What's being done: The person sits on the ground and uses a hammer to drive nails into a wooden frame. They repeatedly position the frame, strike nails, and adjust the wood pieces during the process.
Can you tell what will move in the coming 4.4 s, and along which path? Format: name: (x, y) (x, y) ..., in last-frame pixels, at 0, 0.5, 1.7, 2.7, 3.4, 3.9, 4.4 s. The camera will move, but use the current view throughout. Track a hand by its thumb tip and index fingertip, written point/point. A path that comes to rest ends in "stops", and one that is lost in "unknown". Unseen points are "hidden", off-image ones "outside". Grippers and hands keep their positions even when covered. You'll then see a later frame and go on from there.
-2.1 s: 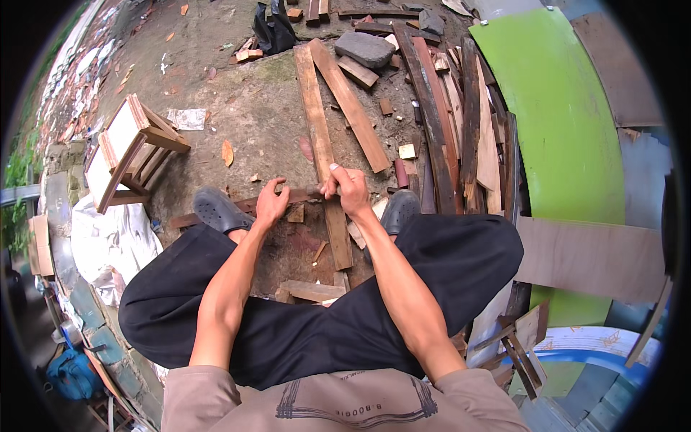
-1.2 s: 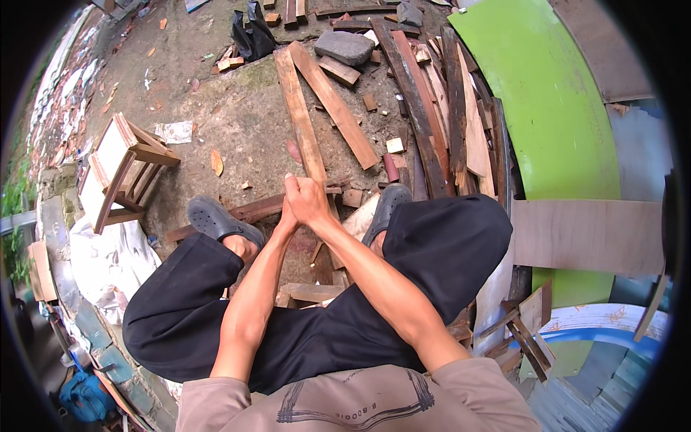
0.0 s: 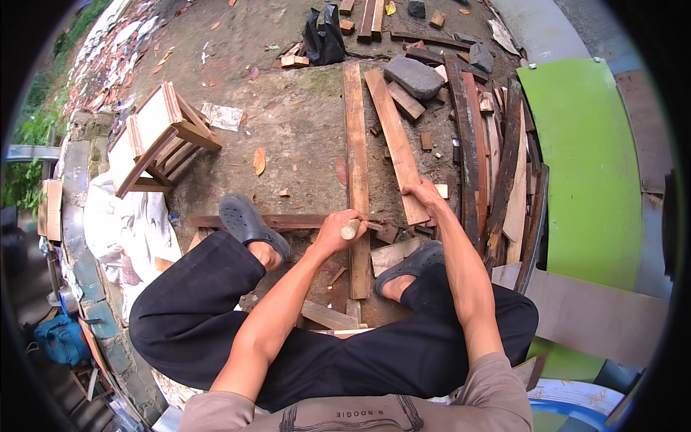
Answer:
claw hammer with wooden handle: (352, 228) (356, 207) (293, 200) (312, 215) (316, 230) (322, 246) (322, 228)
shorter light brown plank: (396, 145) (451, 221) (315, 226) (401, 197) (392, 199) stops
left hand: (365, 224)/(363, 221) (367, 208)/(355, 209) (327, 204)/(333, 200) (320, 207)/(325, 208) (327, 225)/(331, 229) (333, 249)/(335, 255) (335, 244)/(319, 247)
right hand: (404, 191)/(408, 186) (408, 280)/(413, 274) (318, 320)/(344, 297) (407, 218)/(413, 211) (373, 244)/(375, 240) (417, 219)/(419, 215) (332, 226)/(334, 224)

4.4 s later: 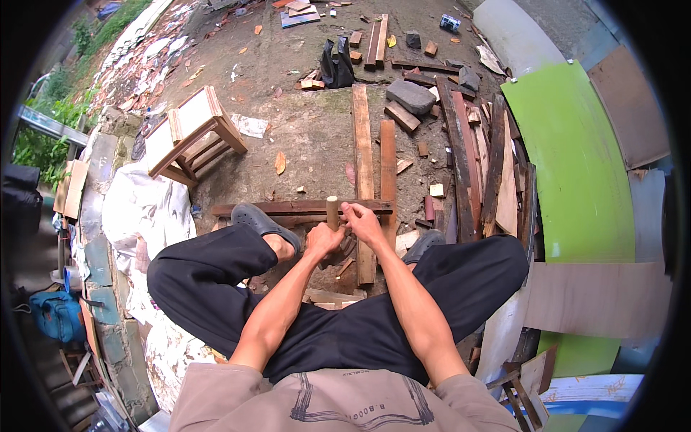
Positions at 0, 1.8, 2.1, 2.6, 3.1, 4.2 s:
claw hammer with wooden handle: (333, 216) (262, 215) (301, 191) (297, 200) (290, 194) (335, 198)
shorter light brown plank: (388, 186) (388, 186) (388, 186) (387, 188) (399, 179) (484, 176)
dark reddish-brown wooden beam: (302, 208) (356, 209) (360, 206) stops
left hand: (344, 229)/(330, 235) (265, 200)/(268, 214) (304, 177)/(305, 194) (294, 185)/(302, 201) (281, 176)/(294, 193) (345, 192)/(339, 197)
right hand: (342, 205)/(343, 210) (426, 207)/(422, 202) (425, 217)/(431, 196) (376, 248)/(398, 237) (400, 238)/(422, 230) (538, 229)/(545, 218)

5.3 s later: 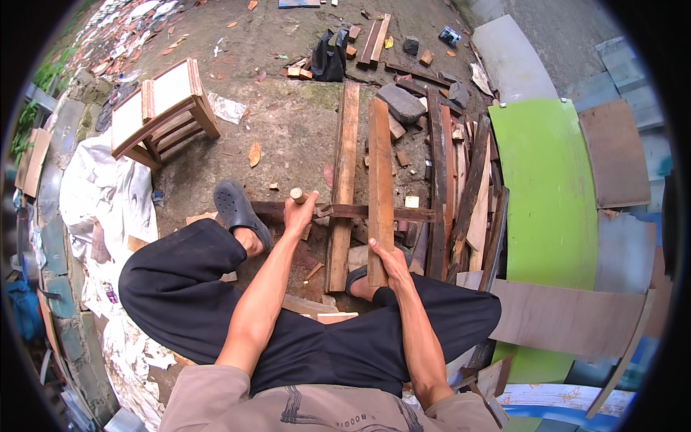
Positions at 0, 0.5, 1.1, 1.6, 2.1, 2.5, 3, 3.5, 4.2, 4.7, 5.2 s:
claw hammer with wooden handle: (301, 201) (307, 199) (303, 200) (303, 199) (301, 197) (296, 194) (295, 189) (289, 190) (296, 188) (290, 188) (286, 190)
shorter light brown plank: (380, 192) (382, 198) (354, 190) (369, 197) (370, 192) (337, 183) (330, 182) (328, 185) (435, 178) (431, 214) (406, 205)
dark reddish-brown wooden beam: (342, 211) (342, 211) (342, 211) (342, 211) (342, 203) (348, 200) (345, 196) stops
left hand: (314, 194)/(310, 200) (320, 191)/(314, 197) (317, 200)/(314, 199) (317, 198)/(316, 197) (312, 196)/(312, 197) (311, 195)/(311, 196) (311, 194)/(313, 194) (305, 195)/(308, 194) (304, 186)/(307, 189) (299, 184)/(301, 187) (293, 186)/(296, 188)
right hand: (370, 241)/(372, 247) (367, 247)/(368, 249) (334, 262)/(327, 264) (345, 263)/(330, 269) (339, 264)/(329, 270) (321, 262)/(317, 266) (317, 263)/(313, 267) (311, 264)/(307, 267) (407, 225)/(412, 233) (416, 268)/(429, 271) (421, 238)/(415, 247)

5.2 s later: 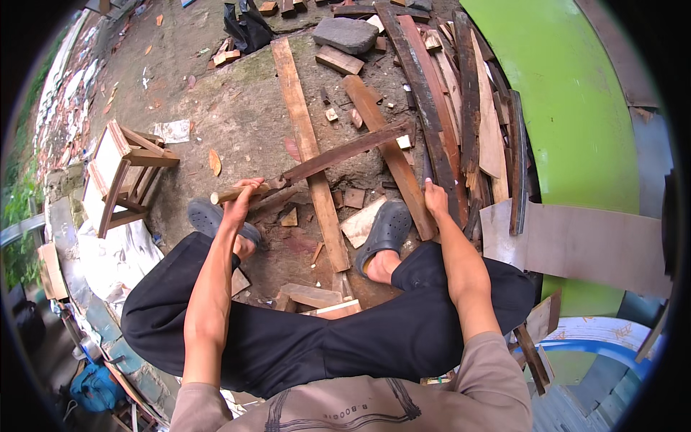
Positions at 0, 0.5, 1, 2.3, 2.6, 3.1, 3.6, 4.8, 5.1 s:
claw hammer with wooden handle: (247, 192) (245, 193) (244, 194) (254, 188) (258, 175) (271, 161) (257, 180) (270, 163) (272, 161)
dark reddish-brown wooden beam: (311, 167) (311, 167) (311, 167) (311, 167) (310, 166) (308, 167) (305, 169) (299, 170) (294, 168)
grey-brown rectangular wood block: hidden hidden hidden (421, 163) (350, 197) (273, 212) (307, 253) stops
small square brown wood block: (354, 198) (354, 198) (354, 198) (354, 198) (354, 198) (354, 198) (354, 197) (276, 204) (281, 196)
left hand: (252, 185)/(257, 184) (253, 187)/(257, 188) (251, 186)/(255, 188) (261, 180)/(267, 180) (269, 170)/(271, 173) (278, 161)/(271, 166) (266, 174)/(272, 175) (276, 164)/(270, 170) (278, 163)/(271, 169)
right hand: (427, 179)/(425, 189) (411, 175)/(413, 184) (409, 174)/(409, 183) (428, 159)/(427, 158) (358, 189)/(350, 193) (270, 221)/(281, 198) (357, 204)/(361, 190) (275, 206)/(280, 202) (280, 196)/(286, 192)

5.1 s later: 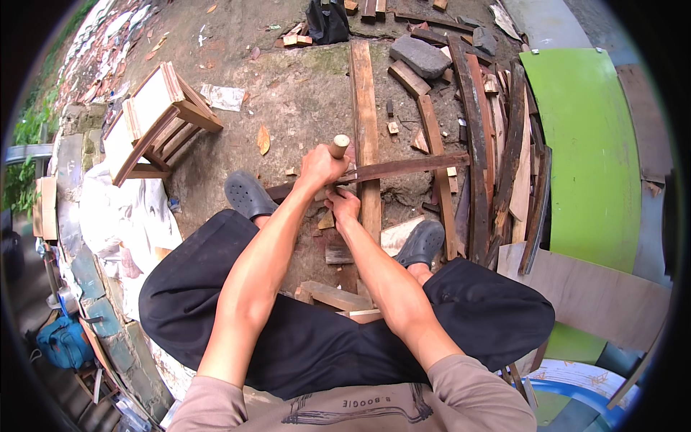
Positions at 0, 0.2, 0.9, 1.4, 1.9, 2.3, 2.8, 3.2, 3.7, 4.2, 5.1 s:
claw hammer with wooden handle: (338, 154) (341, 151) (332, 168) (331, 166) (334, 160) (342, 159) (341, 158) (334, 153) (328, 153) (315, 155) (253, 174)
shorter light brown plank: (439, 173) (439, 173) (439, 173) (440, 169) (474, 178) (517, 184) (397, 189) (371, 182) (356, 170) (346, 178) (356, 179)
small square brown wood block: (330, 191) (332, 188) hidden hidden hidden hidden hidden hidden hidden hidden (320, 174)
left hand: (345, 158)/(332, 162) (350, 158)/(335, 159) (337, 167)/(331, 170) (341, 167)/(333, 170) (347, 160)/(331, 169) (353, 161)/(345, 164) (351, 161)/(346, 163) (345, 158)/(338, 162) (344, 159)/(339, 159) (343, 159)/(341, 153) (264, 160)/(259, 172)
right hand: (328, 191)/(332, 188) (328, 185)/(330, 185) (362, 193)/(365, 188) (441, 216)/(456, 211) (492, 206)/(499, 204) (511, 212)/(504, 211) (388, 255)/(405, 240) (379, 262)/(402, 237) (365, 258)/(392, 232) (365, 263)/(393, 235) (360, 245)/(390, 225)

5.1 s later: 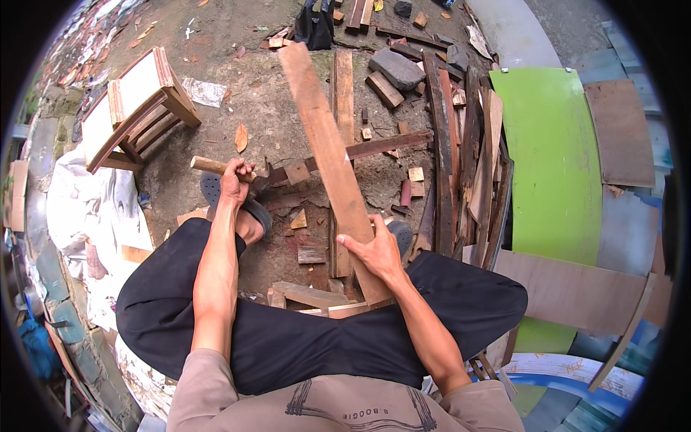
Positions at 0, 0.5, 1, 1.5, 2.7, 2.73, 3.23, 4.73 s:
claw hammer with wooden handle: (230, 171) (245, 176) (266, 216) (281, 214) (317, 228) (321, 227) (366, 234) (351, 216)
shorter light brown plank: (337, 176) (431, 201) (387, 194) (397, 189) stops
left hand: (242, 157)/(236, 168) (253, 160)/(250, 173) (266, 192)/(269, 211) (288, 189)/(286, 210) (326, 203)/(319, 222) (331, 204)/(323, 223) (382, 232)/(371, 241) (368, 212)/(359, 221)
right hand: (340, 239)/(366, 221) (409, 214)/(417, 225) (373, 210)/(383, 216) (348, 207)/(348, 201) (350, 227)/(348, 231) (354, 227)/(352, 231) (400, 251)/(395, 252) (421, 238)/(421, 240)

